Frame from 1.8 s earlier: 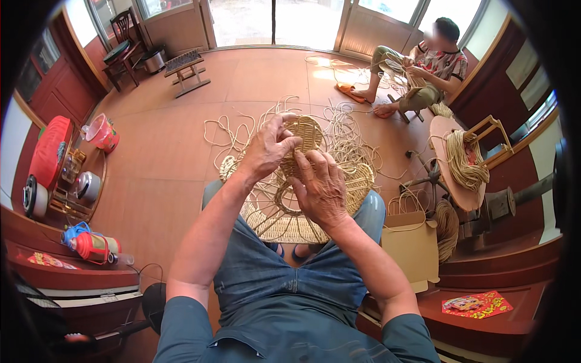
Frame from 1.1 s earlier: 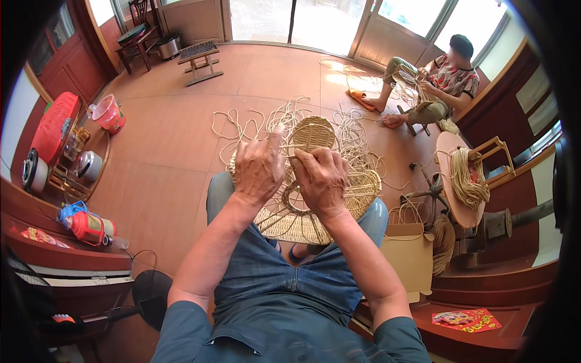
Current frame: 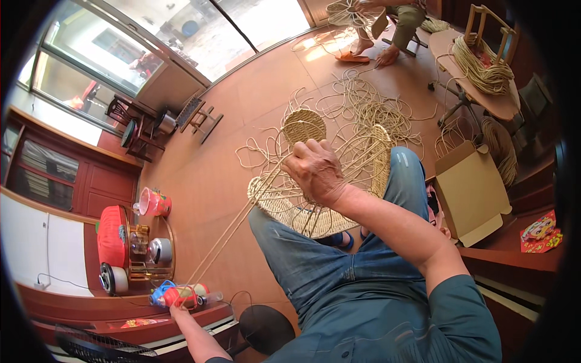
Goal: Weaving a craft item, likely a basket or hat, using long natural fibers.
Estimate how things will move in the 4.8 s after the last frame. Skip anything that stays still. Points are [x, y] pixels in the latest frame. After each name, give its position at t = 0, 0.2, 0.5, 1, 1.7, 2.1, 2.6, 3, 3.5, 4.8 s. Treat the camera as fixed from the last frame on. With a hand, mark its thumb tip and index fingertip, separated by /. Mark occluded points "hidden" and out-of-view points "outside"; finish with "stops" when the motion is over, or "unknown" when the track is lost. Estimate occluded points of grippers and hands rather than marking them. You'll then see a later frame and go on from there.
woven straw basket frame: [318, 181] [323, 179] [319, 177] [332, 172] [328, 177] stops
long straw weaving cord: [231, 231] [256, 246] [262, 236] [274, 243] [295, 165] [388, 194] [247, 245] [222, 230] [233, 303] [307, 141]
left hand: [166, 298]/[169, 301] [183, 317]/[186, 317] [249, 296]/[250, 298] [266, 262]/[269, 257] [346, 165]/[338, 158] [303, 246]/[298, 247] [225, 252]/[221, 254] [188, 255]/[187, 256] [202, 272]/[204, 273] [302, 160]/[301, 155]
right hand: [287, 169]/[294, 169] [292, 163]/[299, 162] [286, 161]/[271, 144] [291, 156]/[273, 134] [343, 135]/[334, 125] [472, 100]/[478, 105] [392, 122]/[389, 111] [290, 167]/[294, 158] [293, 155]/[277, 129] [327, 140]/[324, 135]

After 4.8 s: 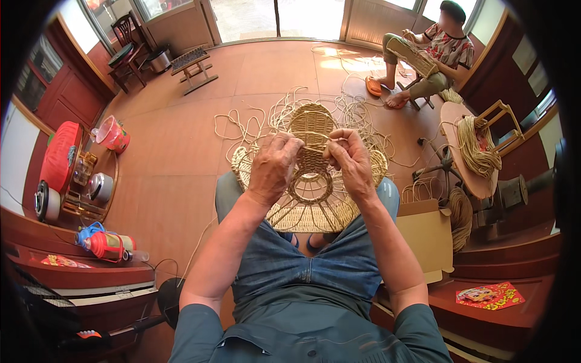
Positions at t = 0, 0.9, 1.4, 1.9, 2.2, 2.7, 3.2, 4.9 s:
long straw weaving cord: [311, 134] [288, 124] [286, 122] [296, 120] [304, 130] [381, 130] [349, 99] [424, 158]
left hand: [298, 150]/[300, 144] [308, 147]/[309, 142] [296, 144]/[296, 143] [291, 145]/[296, 142] [297, 147]/[300, 140] [332, 143]/[328, 143] [338, 146]/[332, 145] [343, 151]/[346, 147]
right hand: [331, 142]/[330, 136] [321, 140]/[317, 100] [301, 135]/[310, 94] [302, 140]/[313, 116] [315, 141]/[321, 131] [431, 119]/[435, 117] [351, 140]/[351, 123] [497, 176]/[498, 180]

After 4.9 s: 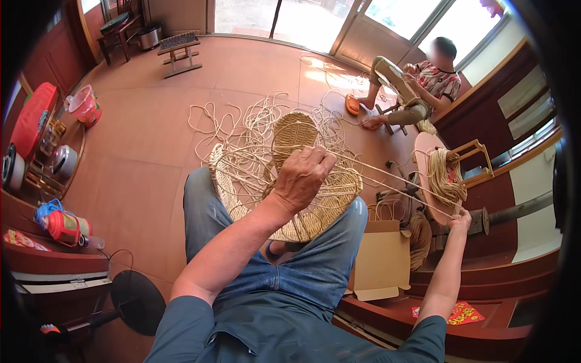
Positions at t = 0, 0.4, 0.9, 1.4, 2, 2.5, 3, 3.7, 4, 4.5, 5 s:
long straw weaving cord: [395, 181] [410, 192] [373, 169] [329, 133] [330, 150] [389, 194] [337, 164] [326, 146] [327, 147] [327, 147] [306, 148]
left hand: [323, 165]/[327, 161] [326, 165]/[330, 161] [321, 154]/[317, 154] [316, 157]/[314, 154] [324, 160]/[322, 156] [325, 159]/[322, 157] [315, 149]/[307, 149] [311, 141]/[311, 138] [309, 146]/[311, 139] [312, 149]/[315, 140] [292, 149]/[295, 137]
right hand: [461, 206]/[462, 210] [476, 229]/[475, 230] [438, 204]/[437, 198] [339, 161]/[338, 145] [345, 153]/[341, 146] [453, 223]/[454, 226] [374, 189]/[374, 177] [301, 172]/[309, 151] [302, 168]/[307, 153] stops

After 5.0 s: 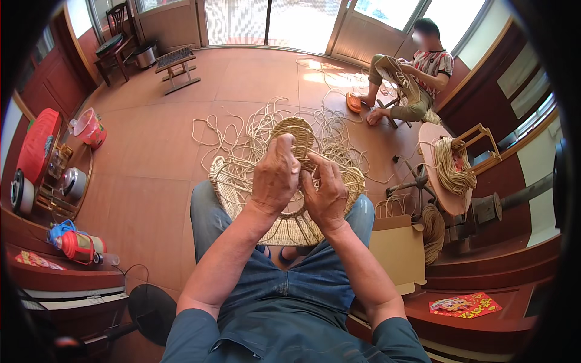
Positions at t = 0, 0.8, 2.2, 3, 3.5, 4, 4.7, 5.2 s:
long straw weaving cord: [304, 152] [302, 112] [250, 150] [162, 174] [163, 232] [193, 221] [238, 158] [240, 173]
left hand: [290, 154]/[292, 143] [301, 95]/[310, 101] [223, 149]/[219, 153] [82, 198]/[83, 210] [101, 234]/[103, 242] [168, 240]/[171, 247] [190, 226]/[191, 230] [240, 189]/[239, 187]
right hand: [305, 173]/[309, 154] [278, 189]/[294, 152] [274, 169]/[279, 153] [259, 156]/[267, 162] [265, 155]/[272, 135] [258, 152]/[257, 121] [258, 155]/[265, 121] [280, 148]/[283, 135]

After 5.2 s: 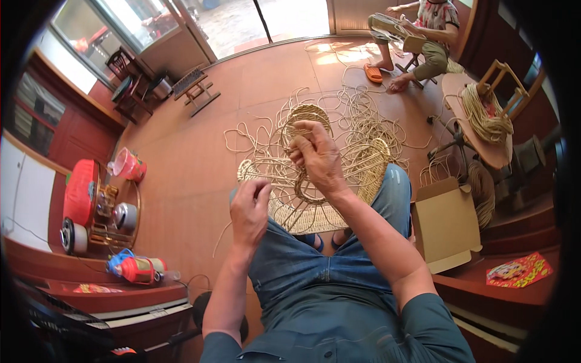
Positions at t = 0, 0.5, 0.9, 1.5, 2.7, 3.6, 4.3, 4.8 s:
long straw weaving cord: [263, 172] [321, 137] [288, 105] [284, 99] [356, 121] [347, 115] [326, 124] [369, 131]
left hand: [268, 187]/[267, 185] [305, 146]/[305, 143] [307, 143]/[305, 137] [305, 147]/[304, 140] [326, 139]/[326, 135] [330, 133]/[325, 135] [333, 144]/[325, 142] [337, 144]/[334, 139]
right hand: [294, 139]/[294, 126] [339, 119]/[339, 109] [326, 135]/[321, 108] [310, 138]/[305, 94] [390, 98]/[391, 91] [333, 129]/[329, 119] [339, 127]/[333, 119] [403, 130]/[402, 123]

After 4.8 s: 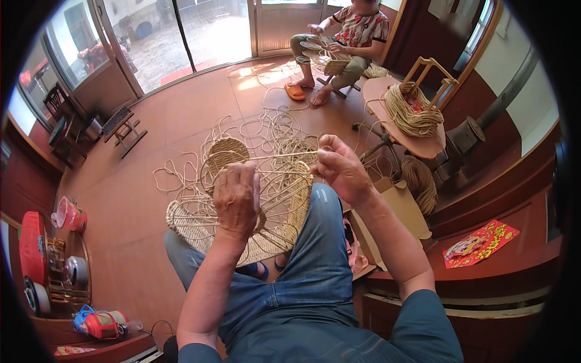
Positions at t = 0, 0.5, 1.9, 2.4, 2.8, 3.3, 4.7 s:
long straw weaving cord: [286, 156] [324, 150] [247, 163] [251, 154] [255, 154] [253, 160] [222, 157]
left hand: [256, 174]/[253, 169] [259, 171]/[256, 170] [231, 167]/[226, 171] [232, 161]/[230, 147] [235, 170]/[225, 130] [230, 175]/[229, 156] [220, 132]/[221, 128]
right hand: [321, 148]/[320, 142] [387, 135]/[398, 134] [257, 185]/[248, 165] [242, 189]/[240, 166] [244, 187]/[240, 170] [245, 190]/[240, 171] [228, 202]/[226, 172]

